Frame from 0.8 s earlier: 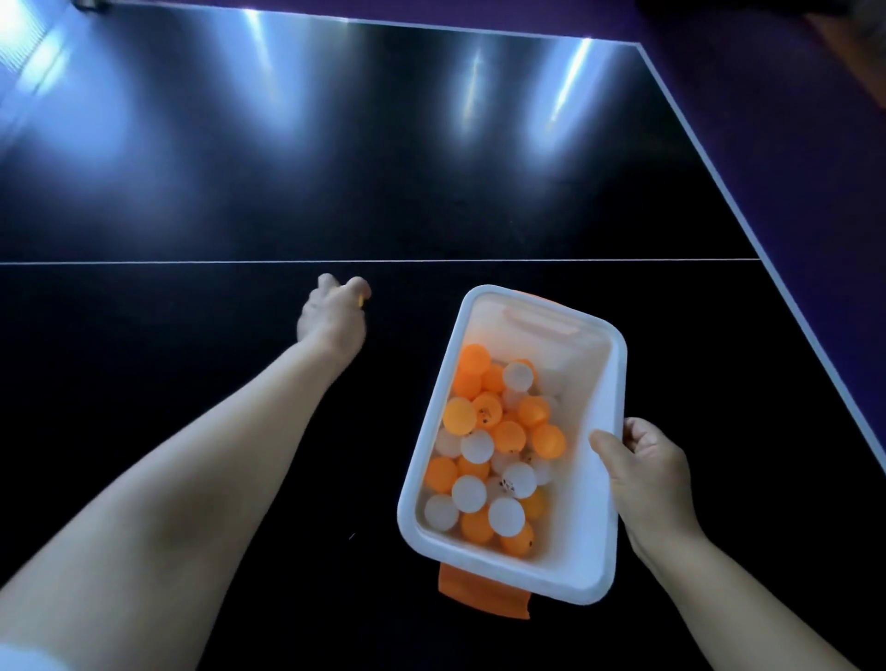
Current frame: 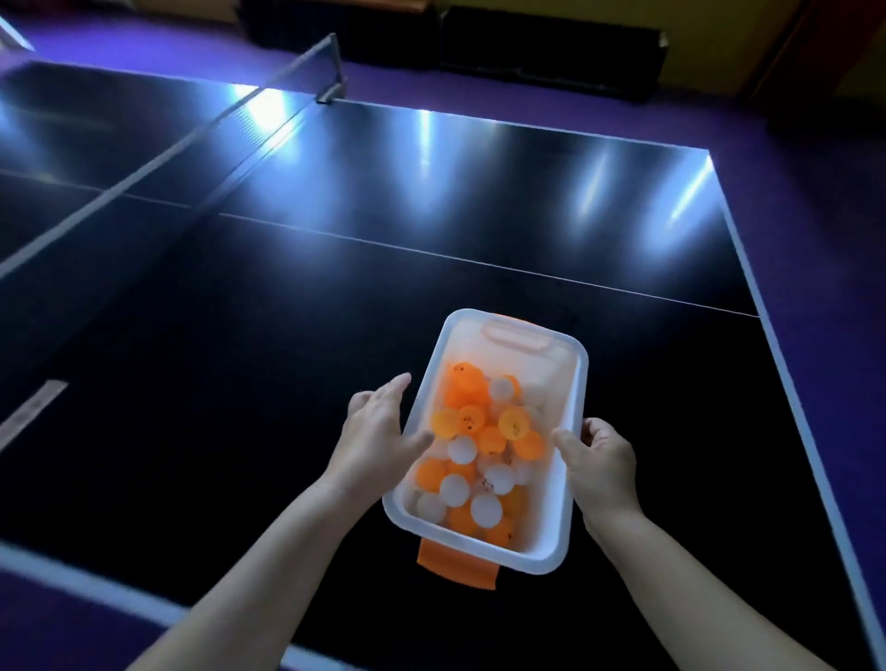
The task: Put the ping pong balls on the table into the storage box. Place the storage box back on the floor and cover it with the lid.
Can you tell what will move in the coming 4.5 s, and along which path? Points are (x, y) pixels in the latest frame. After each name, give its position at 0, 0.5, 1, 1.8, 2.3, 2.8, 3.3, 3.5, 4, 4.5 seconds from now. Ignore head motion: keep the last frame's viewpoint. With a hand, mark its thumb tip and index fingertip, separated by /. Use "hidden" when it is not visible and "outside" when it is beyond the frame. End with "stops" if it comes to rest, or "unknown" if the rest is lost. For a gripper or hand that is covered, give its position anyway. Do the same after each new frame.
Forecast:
white plastic storage box with orange latches: (487, 440) outside outside outside outside outside stops
blue lid with orange handle: hidden hidden (543, 572) (543, 572) (543, 572) (543, 572) (543, 572) (541, 571) (453, 620) outside
orange ping pong ball: (514, 423) (382, 650) outside outside outside outside outside outside outside hidden
left hand: (427, 425)/(406, 370) outside outside outside outside outside outside outside outside outside
right hand: (556, 432)/(559, 444) (470, 641)/(473, 648) outside outside outside outside (577, 622)/(584, 610) (567, 617)/(569, 618) outside/(515, 660) outside/(496, 662)

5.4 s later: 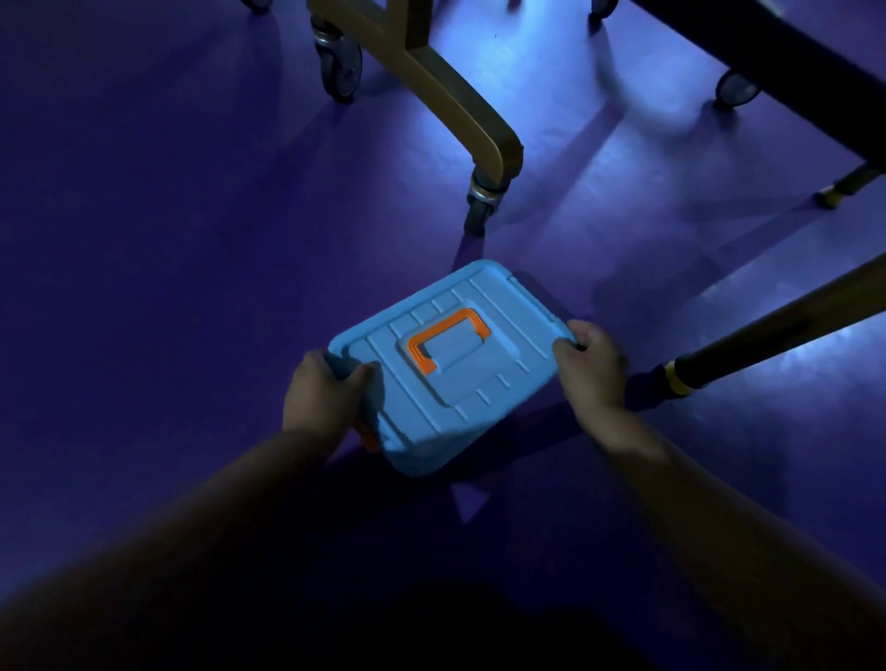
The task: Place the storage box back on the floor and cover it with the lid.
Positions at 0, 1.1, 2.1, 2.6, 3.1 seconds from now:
white plastic storage box with orange latches: (446, 394) (402, 359) (486, 347) (557, 285) (551, 275)
blue lid with orange handle: (451, 362) (413, 339) (497, 323) (575, 267) (581, 264)
left hand: (370, 361)/(342, 371) (314, 327)/(304, 315) (432, 338)/(414, 361) (479, 318)/(456, 318) (454, 298)/(451, 322)
right hand: (563, 343)/(558, 333) (501, 339)/(505, 338) (512, 356)/(524, 373) (593, 290)/(596, 306) (600, 285)/(606, 300)

